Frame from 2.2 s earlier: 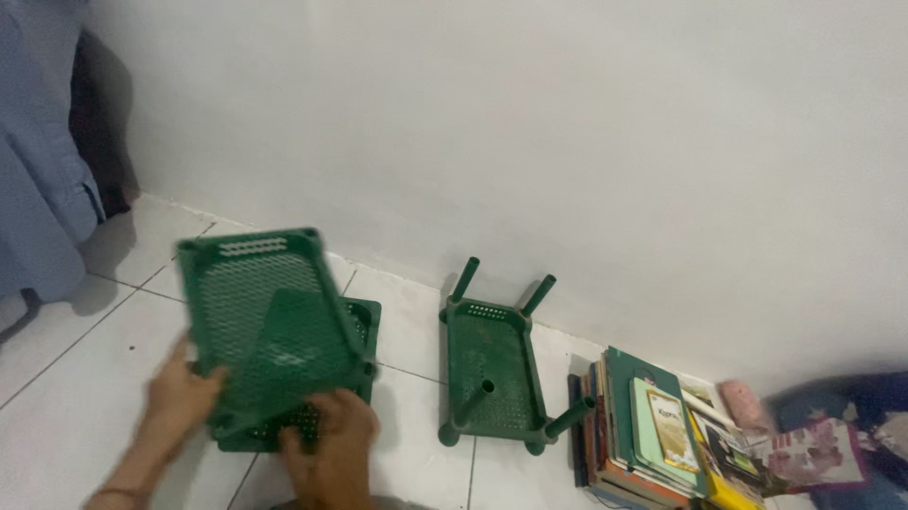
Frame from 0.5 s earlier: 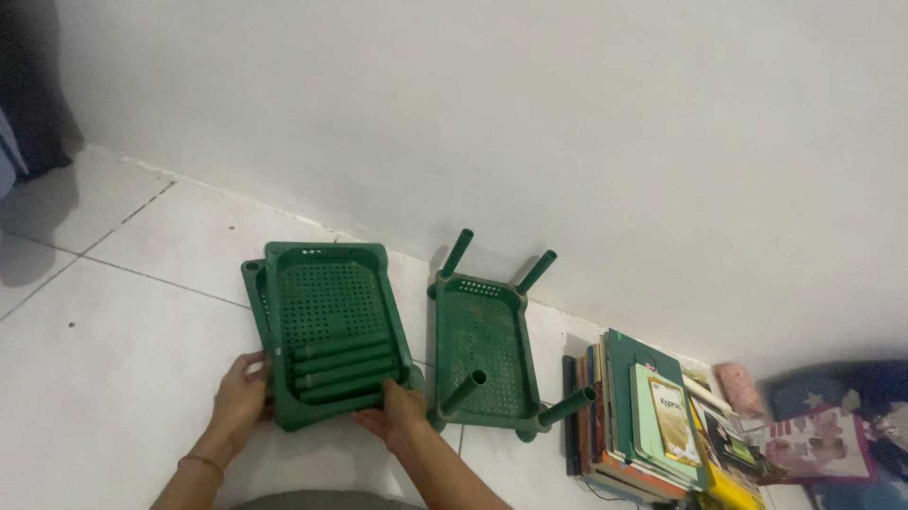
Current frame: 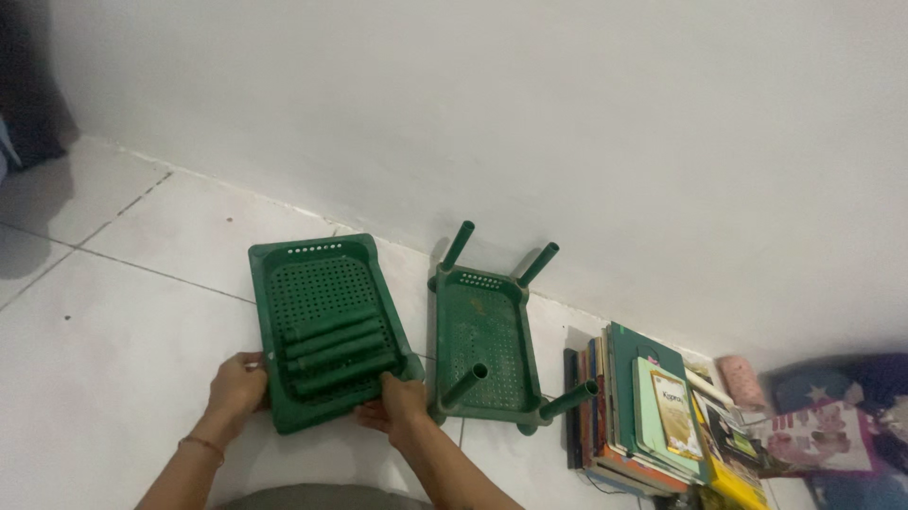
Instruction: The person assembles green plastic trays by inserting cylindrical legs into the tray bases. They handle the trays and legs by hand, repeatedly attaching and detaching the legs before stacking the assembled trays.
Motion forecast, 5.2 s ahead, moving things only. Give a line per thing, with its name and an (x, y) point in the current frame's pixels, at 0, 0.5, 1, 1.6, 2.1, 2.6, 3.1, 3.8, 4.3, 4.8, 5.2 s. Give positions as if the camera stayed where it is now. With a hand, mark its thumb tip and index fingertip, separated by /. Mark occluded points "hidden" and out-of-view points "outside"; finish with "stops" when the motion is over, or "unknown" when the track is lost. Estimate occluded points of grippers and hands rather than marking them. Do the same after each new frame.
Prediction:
green perforated plastic tray: (267, 354) (273, 403) hidden hidden hidden hidden hidden hidden hidden hidden hidden
green plastic base tray with feet: (484, 347) (484, 347) (484, 347) (489, 363) (473, 361) (487, 392) (502, 406) (496, 396) (480, 384) (477, 377) (483, 373)
green cylindrical leg: (463, 385) (463, 385) (456, 395) (549, 395) (567, 423) (566, 408) (555, 411) (550, 402) (520, 394) (537, 398) (540, 385)
left hand: (261, 367)/(264, 357) (258, 333)/(263, 352) (374, 373)/(382, 359) (470, 399)/(456, 385) (483, 397)/(438, 347) (471, 387)/(458, 394) (471, 393)/(464, 396) (465, 402)/(464, 404) (467, 407)/(461, 391) (470, 398)/(454, 388) (459, 397)/(451, 386)
right hand: (385, 373)/(371, 389) (389, 374)/(376, 402) (436, 401)/(464, 378) (556, 357)/(538, 360) (564, 373)/(555, 400) (533, 376)/(559, 404) (520, 386)/(552, 417) (515, 387)/(544, 417) (497, 369)/(502, 392) (517, 368)/(510, 390) (521, 363)/(509, 370)

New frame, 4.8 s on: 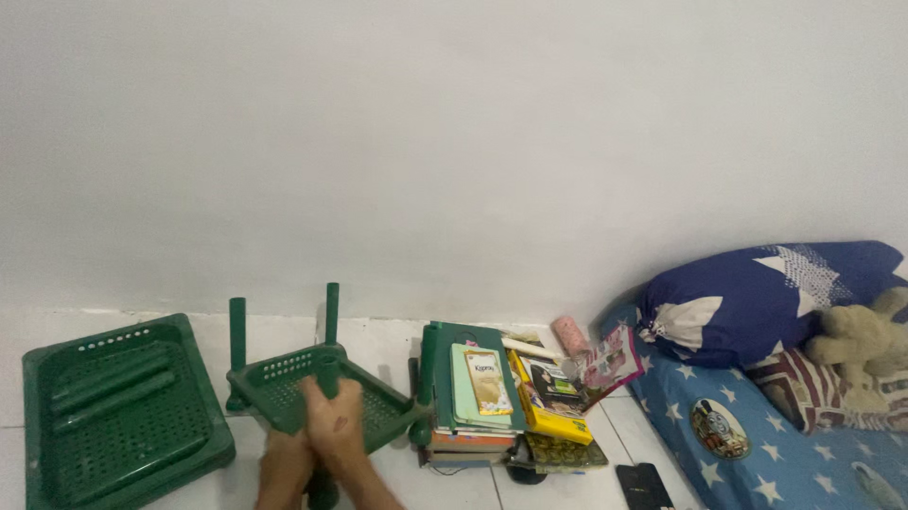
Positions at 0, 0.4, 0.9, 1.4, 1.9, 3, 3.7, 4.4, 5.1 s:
green plastic base tray with feet: (326, 401) (337, 395) (343, 403) (340, 404) (336, 413) (321, 406) (285, 402) (261, 423) (271, 428)
green cylindrical leg: (328, 394) (337, 382) (332, 386) (332, 388) (213, 398) hidden hidden hidden hidden
green cylindrical leg: (427, 366) (427, 366) (427, 366) (427, 366) (427, 366) (427, 366) (364, 374) (343, 410) (355, 399)
left hand: (322, 423)/(311, 420) (319, 426)/(314, 419) (319, 424)/(303, 424) (315, 416)/(310, 424) (224, 468)/(227, 436) (287, 439)/(276, 442) (283, 418)/(223, 417) (304, 453)/(277, 494) (319, 451)/(295, 491)
right hand: (311, 375)/(311, 397) (321, 370)/(314, 380) (314, 364)/(312, 383) (309, 360)/(307, 382) (240, 362)/(223, 398) (382, 352)/(415, 319) (346, 369)/(351, 370) (324, 385)/(332, 412) (336, 380)/(332, 406)

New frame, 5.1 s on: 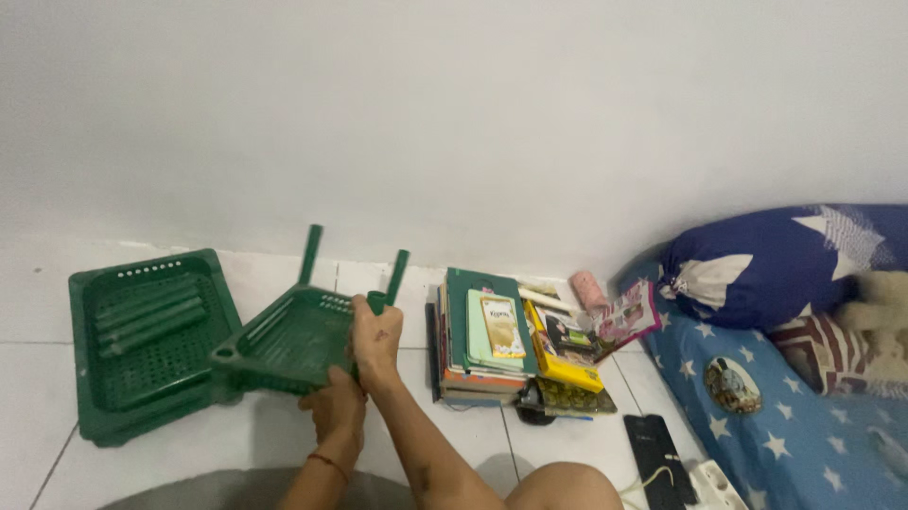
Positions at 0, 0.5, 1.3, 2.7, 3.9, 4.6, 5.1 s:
green plastic base tray with feet: (295, 343) (312, 339) (307, 340) (317, 333) (316, 336) (316, 335) (334, 350)
green cylindrical leg: (372, 319) (382, 318) (373, 317) (379, 312) (378, 304) (382, 309) (393, 268)
left hand: (339, 366)/(317, 401) (341, 364)/(321, 407) (340, 368)/(327, 398) (343, 361)/(340, 391) (343, 353)/(331, 396) (341, 362)/(330, 399) (336, 369)/(323, 401)
right hand: (354, 301)/(351, 323) (369, 294)/(361, 317) (349, 294)/(365, 317) (363, 286)/(364, 308) (369, 270)/(363, 294) (360, 290)/(354, 310) (405, 236)/(393, 258)

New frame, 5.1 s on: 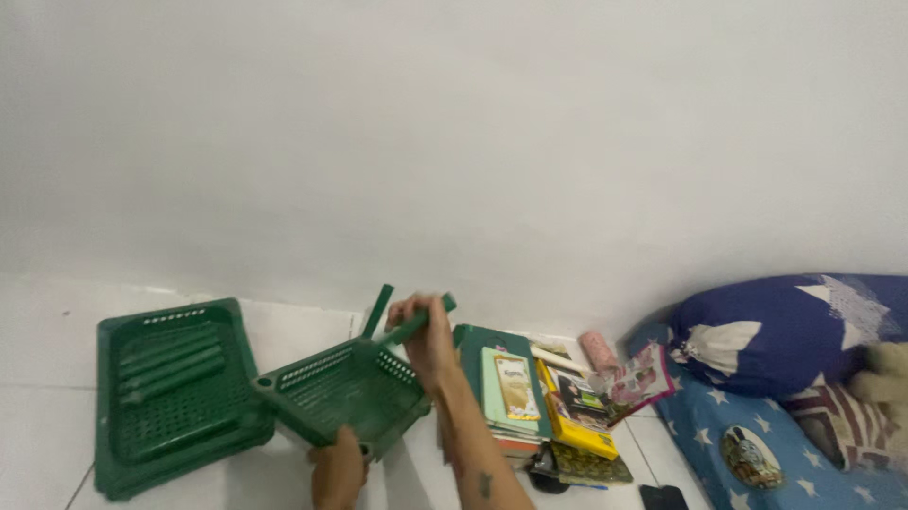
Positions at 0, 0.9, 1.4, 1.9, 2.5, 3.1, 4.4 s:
green plastic base tray with feet: (345, 399) (377, 389) (352, 370) (347, 337) (332, 357) (327, 375) (332, 370)
green cylindrical leg: (416, 323) (184, 384) hidden hidden hidden hidden hidden
green cylindrical leg: (443, 332) (443, 332) (443, 332) (462, 353) (428, 371) (411, 373) (410, 359)
left hand: (346, 420)/(330, 454) (279, 388)/(288, 403) (303, 368)/(319, 393) (252, 336)/(266, 372) (357, 402)/(323, 400) (345, 413)/(319, 420) (343, 408)/(330, 410)
right hand: (426, 290)/(414, 312) (207, 354)/(198, 369) (454, 324)/(505, 305) (439, 342)/(442, 365) (416, 348)/(405, 371) (389, 353)/(389, 374) (394, 332)/(391, 361)

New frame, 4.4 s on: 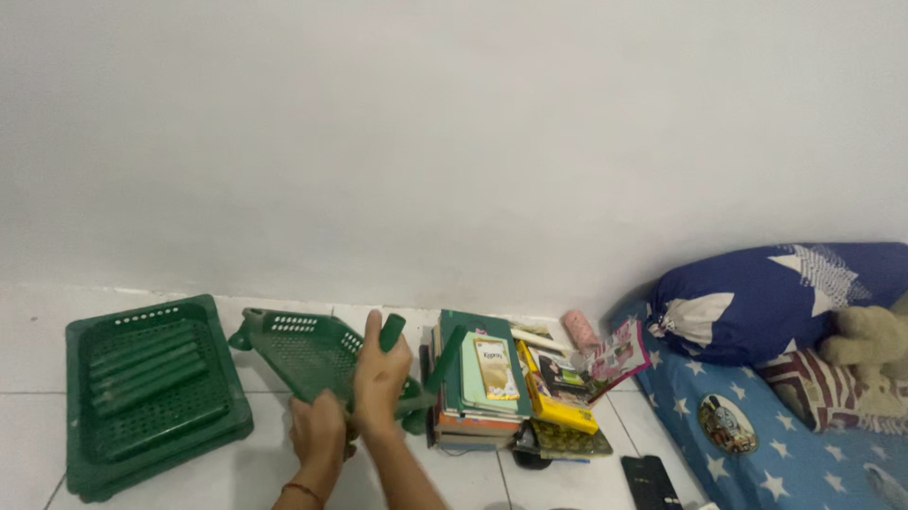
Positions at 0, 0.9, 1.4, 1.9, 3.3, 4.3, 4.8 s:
green plastic base tray with feet: (315, 361) (342, 385) (375, 389) (370, 381) (316, 380) (326, 385) (325, 392)
green cylindrical leg: (386, 344) (362, 309) (153, 391) (153, 391) hidden hidden hidden
green cylindrical leg: (444, 360) (444, 360) (444, 360) (444, 360) (390, 359) (389, 357) (379, 361)
left hand: (327, 397)/(316, 401) (328, 411)/(332, 417) (359, 413)/(342, 425) (340, 395)/(342, 406) (348, 392)/(312, 419) (347, 406)/(299, 442) (344, 409)/(317, 441)
right hand: (371, 320)/(369, 348) (370, 284)/(362, 306) (207, 383)/(205, 405) (264, 338)/(259, 347) (363, 357)/(386, 378) (363, 348)/(388, 375) (356, 343)/(377, 370)

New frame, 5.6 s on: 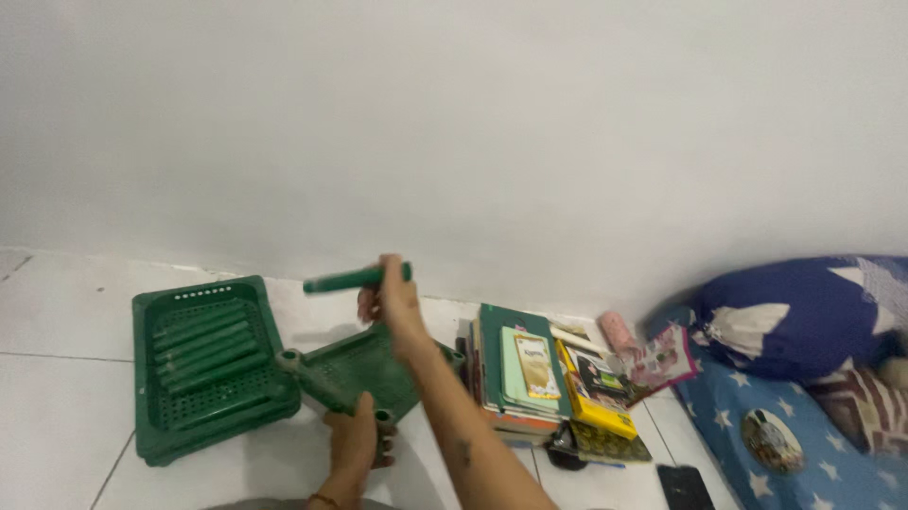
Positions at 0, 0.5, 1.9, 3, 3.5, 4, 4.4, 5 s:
green plastic base tray with feet: (362, 375) (373, 354) (385, 356) (367, 393) (360, 390) (346, 402) (405, 392) (389, 347)
green cylindrical leg: (357, 279) (213, 392) hidden hidden hidden hidden hidden hidden
small green plastic foot: hidden hidden hidden (406, 344) (419, 344) (417, 382) (233, 349) (213, 408)
left hand: (368, 393)/(335, 418) (392, 395)/(360, 396) (414, 369)/(423, 323) (370, 339)/(380, 304) (389, 347)/(399, 310) (391, 353)/(390, 307) (469, 426)/(467, 393) (422, 375)/(406, 367)
right hand: (389, 260)/(366, 282) (244, 369)/(249, 377) (435, 355)/(460, 326) (397, 331)/(399, 317) (440, 325)/(440, 322) (421, 381)/(411, 358) (225, 359)/(231, 326) (271, 318)/(290, 273)

